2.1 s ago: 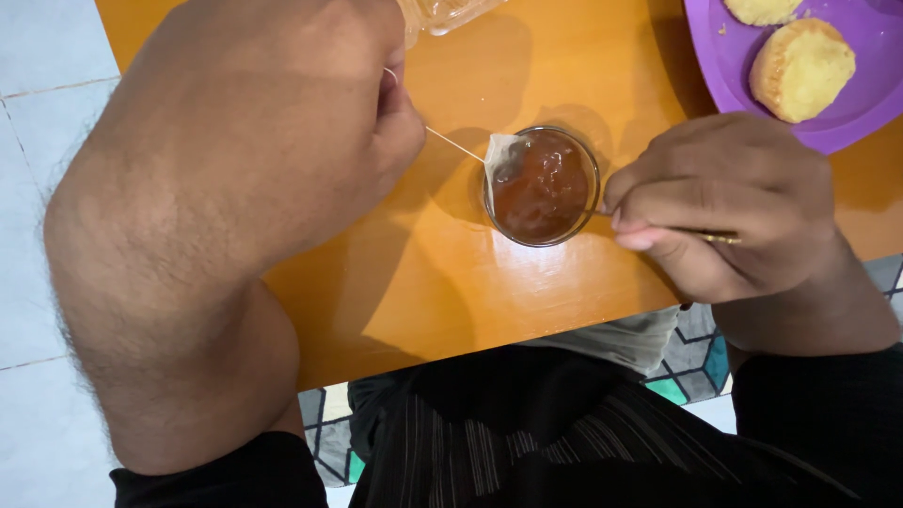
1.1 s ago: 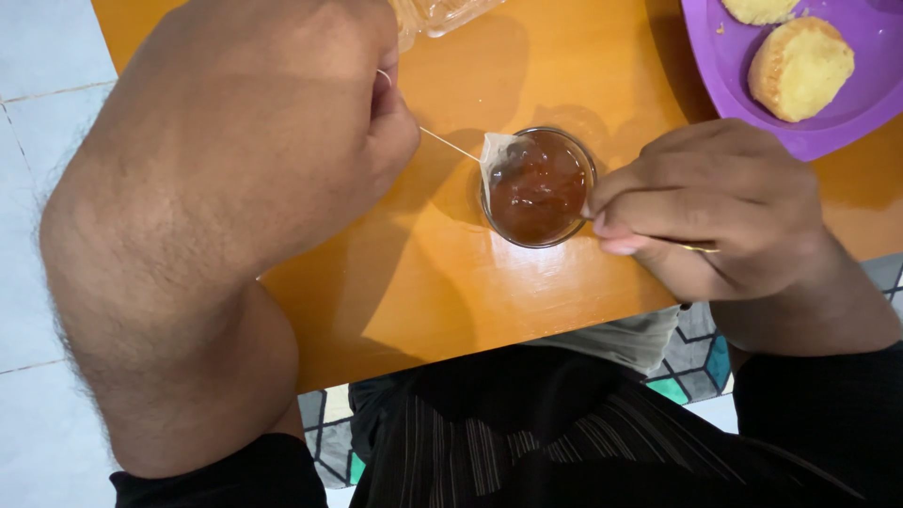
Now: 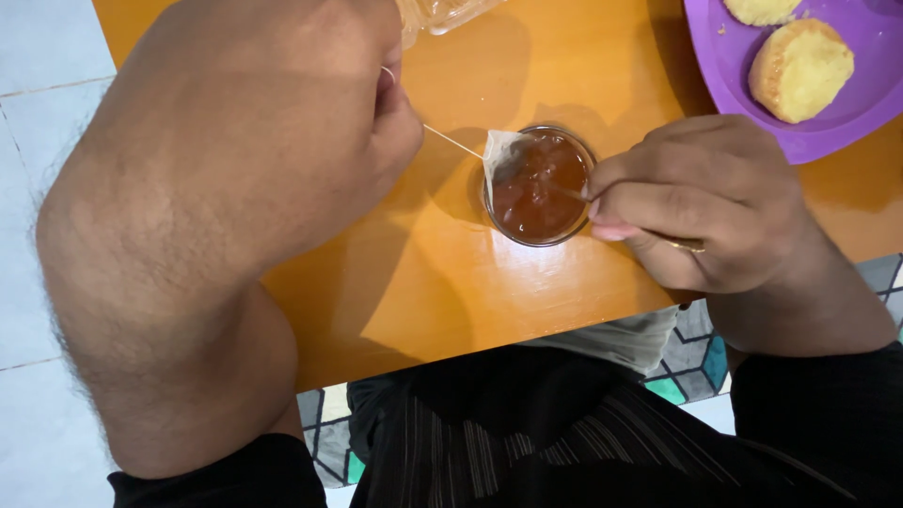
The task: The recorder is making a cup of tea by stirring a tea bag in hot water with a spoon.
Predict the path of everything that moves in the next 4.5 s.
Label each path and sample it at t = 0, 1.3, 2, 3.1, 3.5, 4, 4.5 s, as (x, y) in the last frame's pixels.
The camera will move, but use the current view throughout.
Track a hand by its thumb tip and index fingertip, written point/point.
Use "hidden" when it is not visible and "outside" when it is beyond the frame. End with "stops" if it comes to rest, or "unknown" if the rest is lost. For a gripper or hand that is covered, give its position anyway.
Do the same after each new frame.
long gold spoon: (593, 200) (607, 223) (611, 202) (618, 219) (615, 206) (613, 199) (614, 208)
left hand: (374, 84)/(346, 107) (385, 80)/(351, 107) (394, 80)/(348, 106) (392, 77)/(351, 98) (391, 80)/(363, 78) (380, 80)/(356, 86) (377, 87)/(348, 100)
right hand: (587, 215)/(606, 206) (600, 229)/(617, 217) (611, 216)/(629, 202) (603, 226)/(622, 215) (609, 214)/(628, 203) (605, 209)/(626, 200) (599, 218)/(620, 206)

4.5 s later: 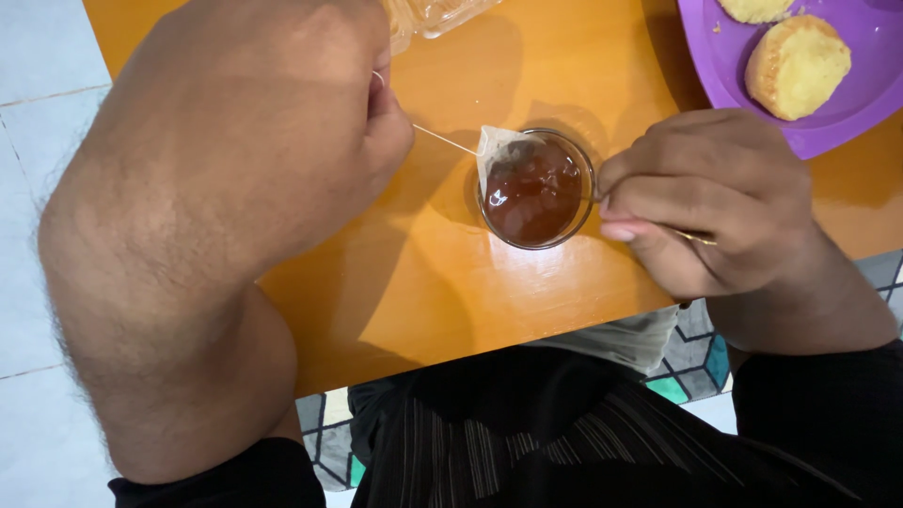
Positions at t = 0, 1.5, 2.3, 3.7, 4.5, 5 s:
wet tea bag with string: (499, 152) (499, 155) (499, 156) (520, 186) (539, 248) (527, 213)
long gold spoon: (604, 203) (600, 202) (593, 222) (607, 207) (604, 194) (629, 201)
left hand: (364, 88)/(335, 102) (371, 92)/(339, 113) (367, 92)/(337, 117) (480, 299)/(484, 268) (469, 387)/(471, 352) (416, 169)/(387, 164)
right hand: (589, 213)/(610, 201) (589, 211)/(609, 202) (582, 229)/(600, 214) (607, 201)/(626, 200) (598, 186)/(622, 181) (629, 198)/(644, 191)

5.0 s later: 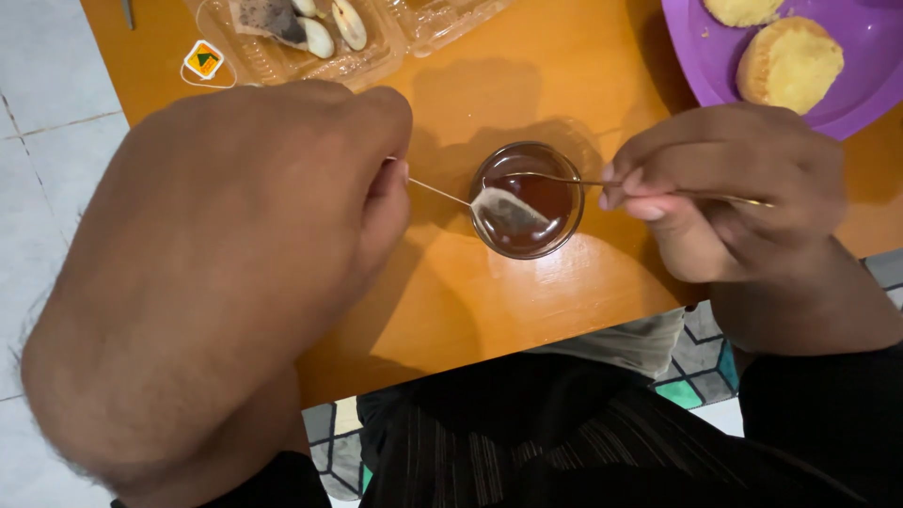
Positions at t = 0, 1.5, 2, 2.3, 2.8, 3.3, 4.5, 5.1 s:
wet tea bag with string: (506, 213) (485, 219) (485, 216) (485, 217) (480, 212) (478, 190) hidden hidden
long gold spoon: (621, 185) (657, 188) (689, 179) (693, 209) (661, 231) (642, 204) (614, 184) (610, 183)
left hand: (386, 180)/(356, 178) (392, 162)/(357, 166) (364, 139)/(342, 140) (358, 130)/(338, 133) (357, 112)/(337, 120) (369, 133)/(355, 140) (516, 232)/(483, 227) (515, 272)/(524, 253)
right hand: (620, 182)/(637, 173) (703, 198)/(716, 175) (841, 200)/(746, 176) (805, 198)/(749, 184) (673, 233)/(684, 233) (660, 207)/(667, 204) (614, 173)/(636, 155) (605, 174)/(633, 158)

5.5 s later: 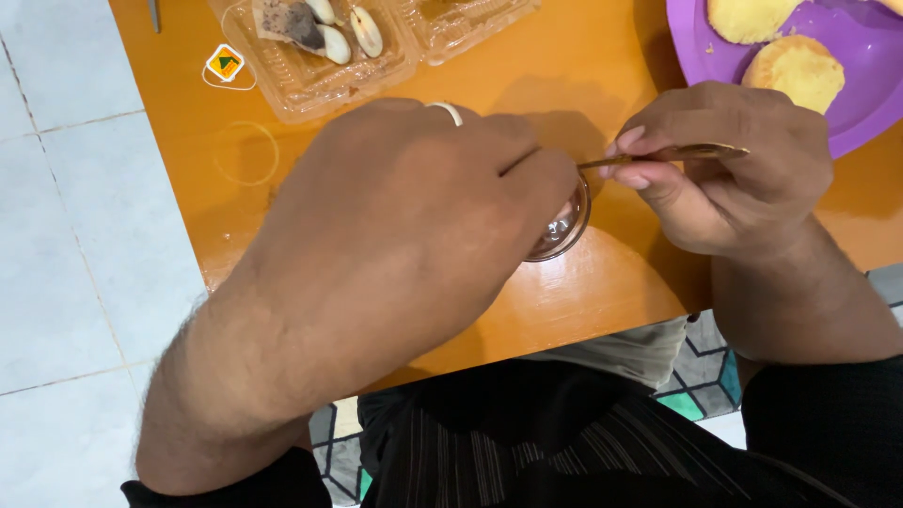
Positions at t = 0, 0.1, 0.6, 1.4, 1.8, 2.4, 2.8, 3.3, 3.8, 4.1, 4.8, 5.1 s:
wet tea bag with string: hidden hidden hidden hidden hidden hidden (511, 220) (481, 189) stops
long gold spoon: (615, 161) (618, 159) (618, 158) (617, 157) (636, 158) (608, 163) (604, 160) (615, 215) (609, 182) (609, 202) (609, 183) (618, 214)
left hand: (533, 222)/(524, 210) (544, 227)/(529, 212) (541, 221)/(540, 198) (541, 211)/(543, 180) (561, 213)/(557, 188) (522, 282)/(518, 258) (434, 241)/(454, 193) (383, 108)/(338, 126) (352, 104)/(325, 112) (355, 100)/(331, 104) (348, 99)/(332, 106) (348, 99)/(333, 104)
right hand: (617, 152)/(643, 132) (616, 155)/(639, 133) (605, 154)/(629, 141) (597, 159)/(623, 139) (605, 152)/(622, 137) (598, 160)/(620, 140) (600, 160)/(621, 142) (610, 213)/(621, 201) (611, 193)/(628, 177) (614, 203)/(631, 186) (604, 191)/(629, 180) (616, 210)/(635, 199)

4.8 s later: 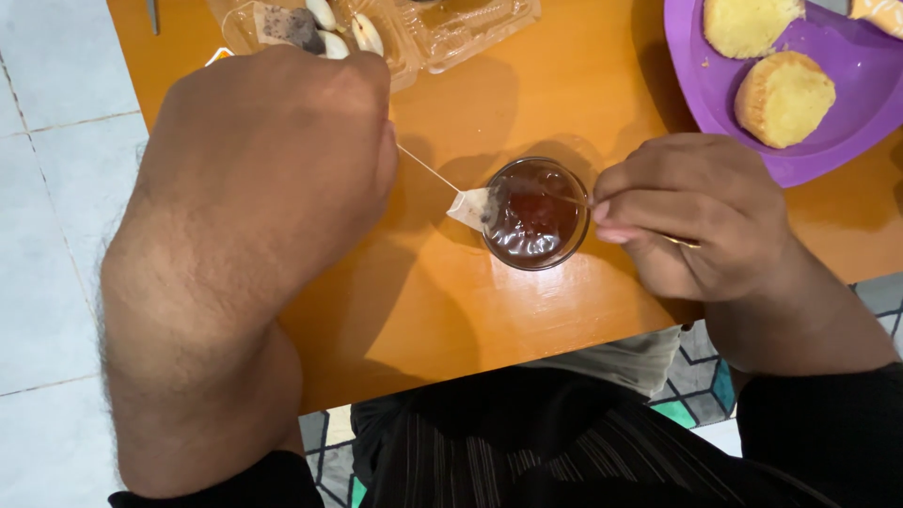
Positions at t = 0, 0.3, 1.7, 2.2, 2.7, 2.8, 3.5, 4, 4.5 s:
wet tea bag with string: (474, 209) (474, 207) (515, 224) (518, 261) (492, 269) (486, 266) (471, 245) (471, 229) (470, 223)
long gold spoon: (594, 206) (603, 234) (596, 210) (583, 206) (589, 197) (586, 199) (579, 204) (572, 213) (569, 224)
left hand: (352, 124)/(336, 130) (352, 125)/(338, 129) (527, 315)/(504, 297) (507, 281)/(501, 262) (527, 306)/(469, 196) (522, 299)/(474, 188) (456, 264)/(445, 285) (459, 239)/(450, 250) (456, 230)/(447, 239)
right hand: (589, 213)/(613, 203) (601, 230)/(618, 220) (589, 203)/(611, 193) (577, 208)/(598, 192) (579, 201)/(593, 185) (580, 201)/(594, 186) (575, 207)/(591, 196) (563, 225)/(586, 200) (595, 247)/(590, 215)

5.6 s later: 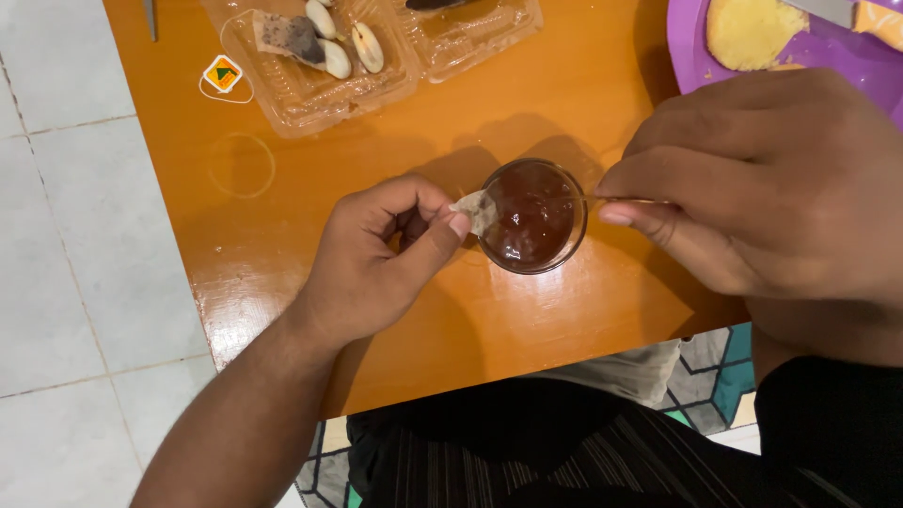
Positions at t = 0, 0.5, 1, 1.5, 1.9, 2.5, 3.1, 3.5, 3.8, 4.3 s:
wet tea bag with string: (477, 213) (483, 219) (487, 221) (485, 221) (482, 220) (490, 224) (499, 222) (507, 213) (506, 208) (498, 215)
long gold spoon: (604, 198) (612, 214) (620, 210) (615, 201) (624, 213) (642, 171) (637, 207) (684, 204) (689, 204) (699, 203)
left hand: (460, 220)/(453, 235) (463, 228)/(453, 242) (459, 229)/(447, 246) (462, 231)/(451, 246) (460, 229)/(449, 243) (461, 234)/(449, 247) (466, 234)/(453, 243) (471, 237)/(458, 238) (482, 242)/(471, 225) (478, 241)/(475, 213)
right hand: (612, 216)/(623, 189) (618, 235)/(633, 204) (631, 222)/(642, 196) (621, 219)/(637, 191) (646, 242)/(651, 201) (655, 180)/(663, 152) (657, 220)/(663, 187) (699, 211)/(717, 193) (719, 220)/(722, 212) (762, 229)/(771, 204)

